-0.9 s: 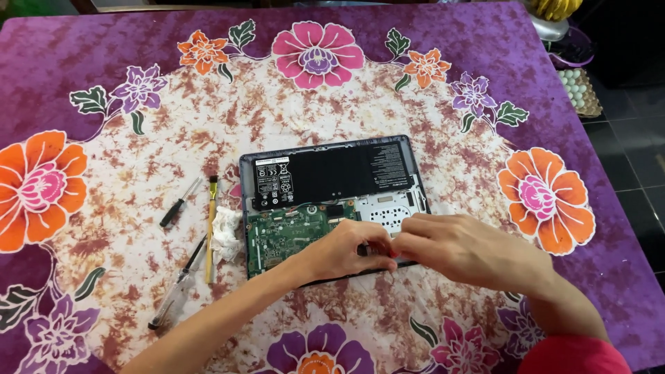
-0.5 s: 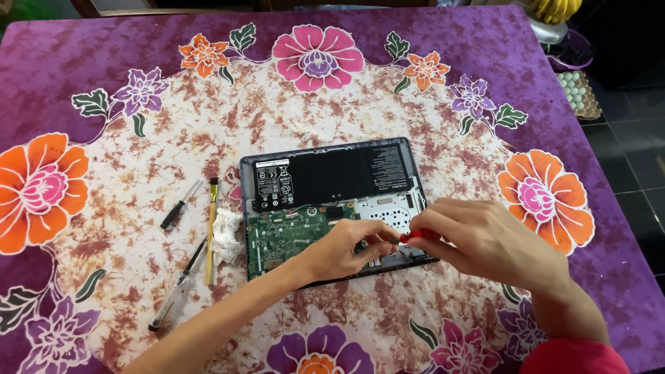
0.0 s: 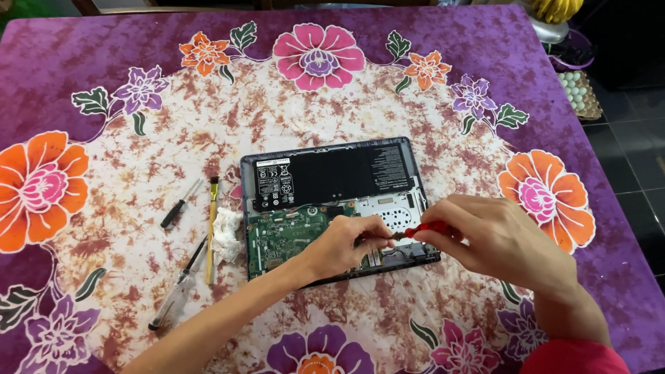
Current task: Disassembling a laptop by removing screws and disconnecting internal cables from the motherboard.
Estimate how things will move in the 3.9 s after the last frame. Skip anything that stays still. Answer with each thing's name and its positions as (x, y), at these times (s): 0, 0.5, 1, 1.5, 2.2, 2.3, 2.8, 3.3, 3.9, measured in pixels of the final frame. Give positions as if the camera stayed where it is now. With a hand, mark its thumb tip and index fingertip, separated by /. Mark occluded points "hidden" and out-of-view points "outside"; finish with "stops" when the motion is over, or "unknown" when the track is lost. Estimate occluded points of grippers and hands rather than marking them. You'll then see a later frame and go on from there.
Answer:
red-handled screwdriver: (416, 232) (410, 229) (410, 228) (415, 236) (311, 211) (304, 208) (310, 213) stops
left hand: (388, 246)/(390, 242) (385, 235)/(395, 205) (380, 225)/(391, 200) (364, 261)/(362, 248) (298, 240)/(303, 238) stops
right hand: (420, 238)/(430, 228) (405, 238)/(420, 227) (405, 238)/(419, 227) (410, 238)/(420, 234) (372, 251)/(371, 235) (371, 270)/(372, 248) stops

